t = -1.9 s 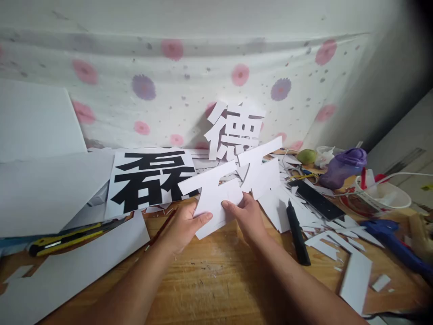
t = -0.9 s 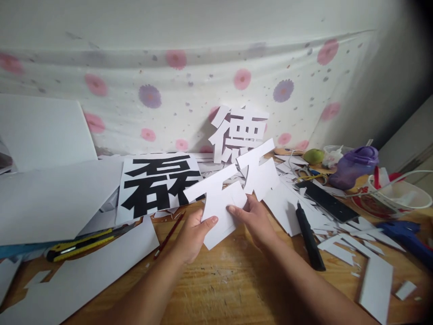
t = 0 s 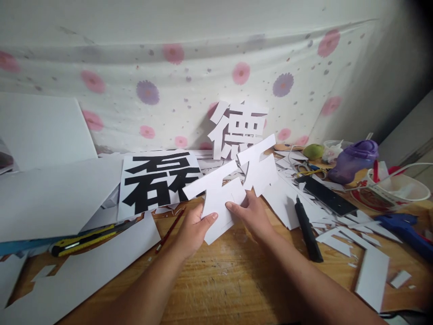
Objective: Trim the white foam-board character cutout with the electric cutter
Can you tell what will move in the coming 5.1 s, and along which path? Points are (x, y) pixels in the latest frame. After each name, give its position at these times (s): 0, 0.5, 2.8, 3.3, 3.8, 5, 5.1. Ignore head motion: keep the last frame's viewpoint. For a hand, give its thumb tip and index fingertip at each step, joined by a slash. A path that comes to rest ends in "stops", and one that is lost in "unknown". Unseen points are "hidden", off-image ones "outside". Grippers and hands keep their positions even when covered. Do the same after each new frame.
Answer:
white foam-board character cutout: (231, 185) (233, 187) (214, 205) (208, 207) (221, 187) (212, 244) (208, 277)
left hand: (219, 212)/(221, 206) (224, 216)/(225, 202) (214, 225)/(213, 212) (217, 229)/(217, 221) (198, 198)/(207, 196) (168, 261)/(171, 251) (153, 293)/(159, 278)
right hand: (227, 202)/(231, 195) (229, 202)/(235, 196) (225, 229)/(217, 216) (225, 233)/(216, 221) (228, 213)/(224, 199) (315, 259)/(303, 233) (304, 270)/(290, 236)

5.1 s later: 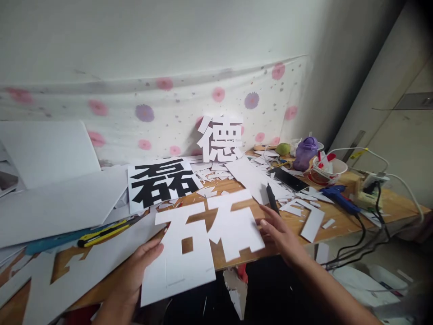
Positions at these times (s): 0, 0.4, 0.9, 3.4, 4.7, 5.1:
white foam-board character cutout: (203, 237) (210, 247) (215, 221) stops
black pen-shaped electric cutter: (272, 199) (272, 199) (272, 199) (289, 219) (260, 224) (258, 224)
left hand: (167, 243)/(169, 241) (174, 253)/(172, 246) (184, 266)/(185, 240) (244, 264)/(257, 260) (236, 231)/(239, 222) (237, 232)/(240, 222)
right hand: (260, 218)/(258, 207) (252, 229)/(252, 215) (267, 216)/(266, 210) (278, 215)/(277, 216) (241, 218)/(240, 209) (240, 218)/(237, 211)

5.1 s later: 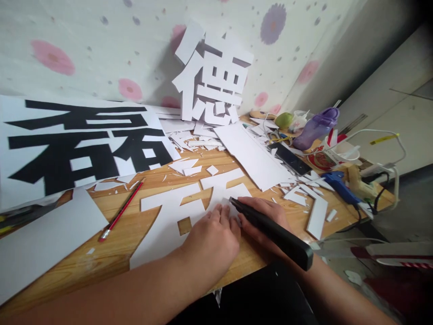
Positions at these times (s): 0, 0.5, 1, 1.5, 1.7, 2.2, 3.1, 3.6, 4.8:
black pen-shaped electric cutter: (272, 230) (277, 243) (281, 248) (295, 200) (292, 195) (277, 188) (277, 190) (278, 190) (282, 185)
right hand: (241, 217)/(236, 204) (245, 225)/(239, 210) (247, 229)/(241, 216) (270, 204)/(264, 189) (263, 195)/(258, 193) (250, 190)/(254, 198) (248, 192)/(252, 198) (248, 192)/(252, 199) (254, 188)/(260, 196)

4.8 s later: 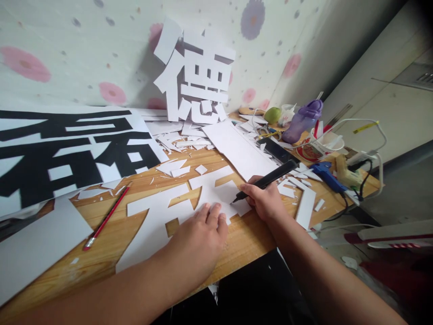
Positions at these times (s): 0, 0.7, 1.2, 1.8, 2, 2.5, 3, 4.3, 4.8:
black pen-shaped electric cutter: (267, 180) (275, 178) (281, 192) (270, 204) (269, 204) (267, 212) (271, 220) (252, 172) (251, 172)
right hand: (240, 185)/(247, 192) (250, 178)/(256, 186) (246, 188)/(250, 188) (236, 195)/(240, 194) (235, 196)/(240, 194) (235, 199)/(237, 196) (238, 204)/(241, 202) (226, 179)/(232, 184) (226, 179)/(232, 185)

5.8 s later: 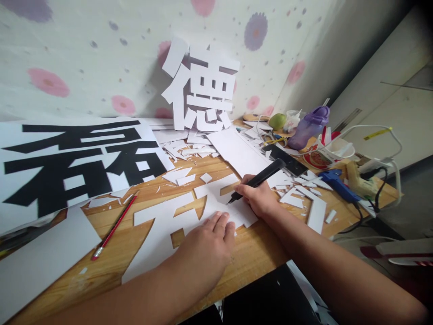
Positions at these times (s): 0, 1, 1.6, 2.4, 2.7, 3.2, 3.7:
black pen-shaped electric cutter: (258, 180) (261, 178) (275, 179) (268, 214) (268, 213) (268, 216) (267, 228)
right hand: (234, 187)/(241, 191) (238, 185)/(245, 189) (247, 179)/(249, 182) (232, 206)/(235, 202) (231, 208)/(235, 203) (230, 209)/(234, 204) (231, 213)/(234, 212)

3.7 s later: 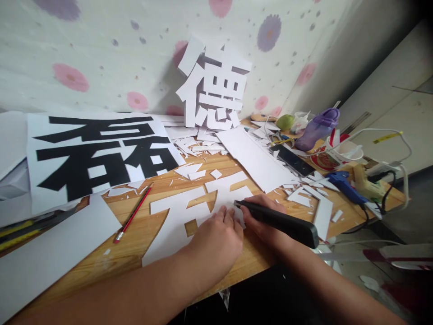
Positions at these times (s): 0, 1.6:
black pen-shaped electric cutter: (277, 221) (283, 188)
left hand: (234, 234)/(239, 218) (237, 237)/(224, 205)
right hand: (243, 206)/(245, 206) (291, 172)/(273, 165)

